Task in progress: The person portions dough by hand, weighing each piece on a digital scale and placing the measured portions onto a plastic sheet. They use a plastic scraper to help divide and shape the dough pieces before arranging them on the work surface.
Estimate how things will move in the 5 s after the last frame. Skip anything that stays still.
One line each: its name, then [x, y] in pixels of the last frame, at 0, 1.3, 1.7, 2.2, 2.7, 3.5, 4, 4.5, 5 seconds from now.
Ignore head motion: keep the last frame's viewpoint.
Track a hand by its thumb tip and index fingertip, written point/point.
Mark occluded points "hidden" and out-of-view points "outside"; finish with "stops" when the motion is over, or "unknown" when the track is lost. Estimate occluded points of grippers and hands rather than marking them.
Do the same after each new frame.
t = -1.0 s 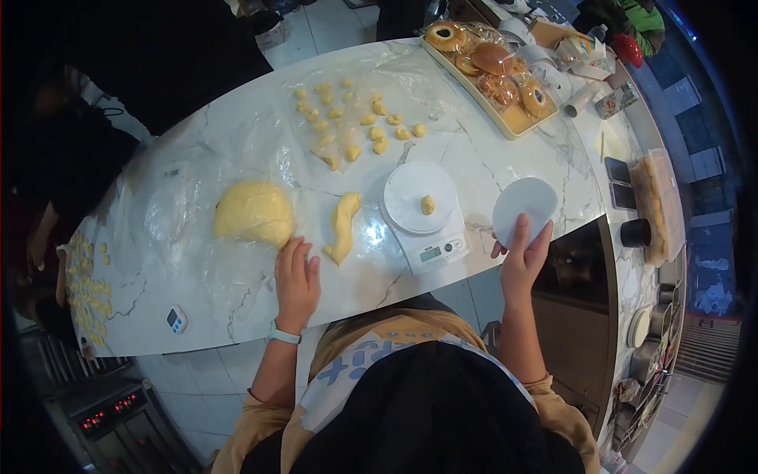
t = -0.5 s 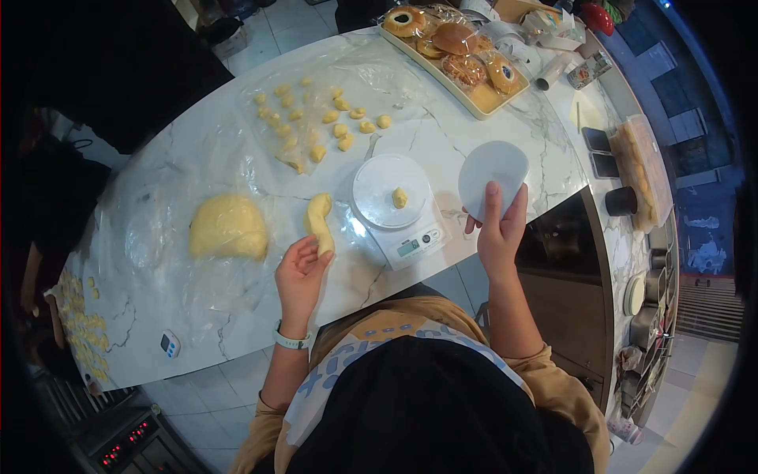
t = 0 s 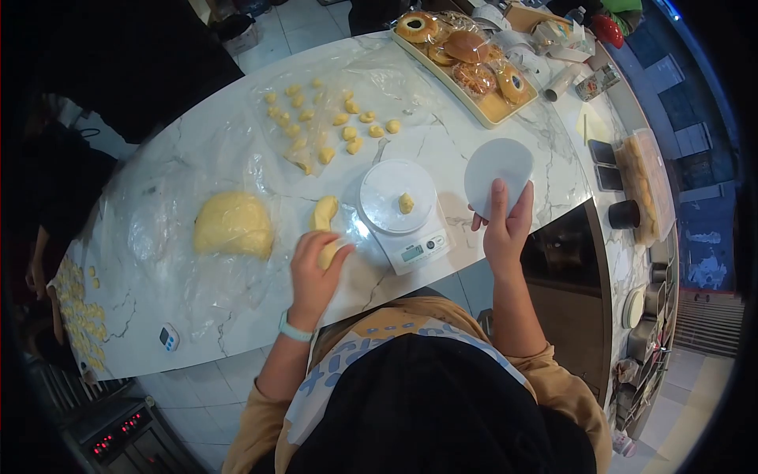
translucent plastic dough scraper: [499, 177] [395, 196] [301, 250] [394, 192] [430, 192] [434, 211] [517, 196] [523, 187] [553, 187]
small yellow dough piece: hidden hidden hidden [350, 242] [398, 198] [398, 198] [398, 198] [401, 196] [381, 144]
left hand: [353, 251]/[339, 231] [333, 266]/[302, 256] [326, 273]/[313, 261] [361, 248]/[348, 227] [344, 253]/[326, 258] [343, 269]/[340, 260] [369, 215]/[364, 197] [397, 205]/[391, 180] [365, 105]/[371, 96]
right hand: [500, 179]/[497, 178] [402, 209]/[406, 197] [322, 262]/[320, 246] [392, 210]/[402, 201] [430, 206]/[437, 199] [435, 223]/[438, 222] [523, 199]/[515, 203] [529, 191]/[521, 196] [556, 190]/[549, 192]

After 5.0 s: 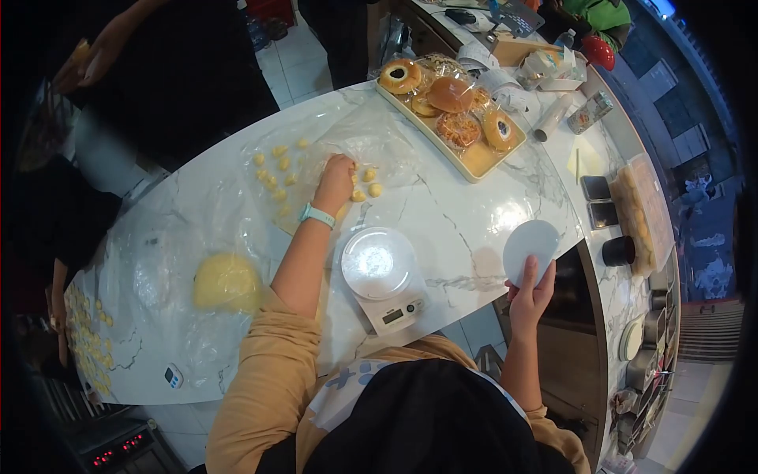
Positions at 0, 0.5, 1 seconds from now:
translucent plastic dough scraper: [531, 251] [382, 262] [295, 316]
small yellow dough piece: [360, 213] [345, 168] [345, 168]
left hand: [348, 168]/[354, 158] [316, 316]/[298, 313] [317, 332]/[305, 325]
right hand: [533, 255]/[527, 254] [389, 275]/[392, 261] [317, 329]/[315, 318]

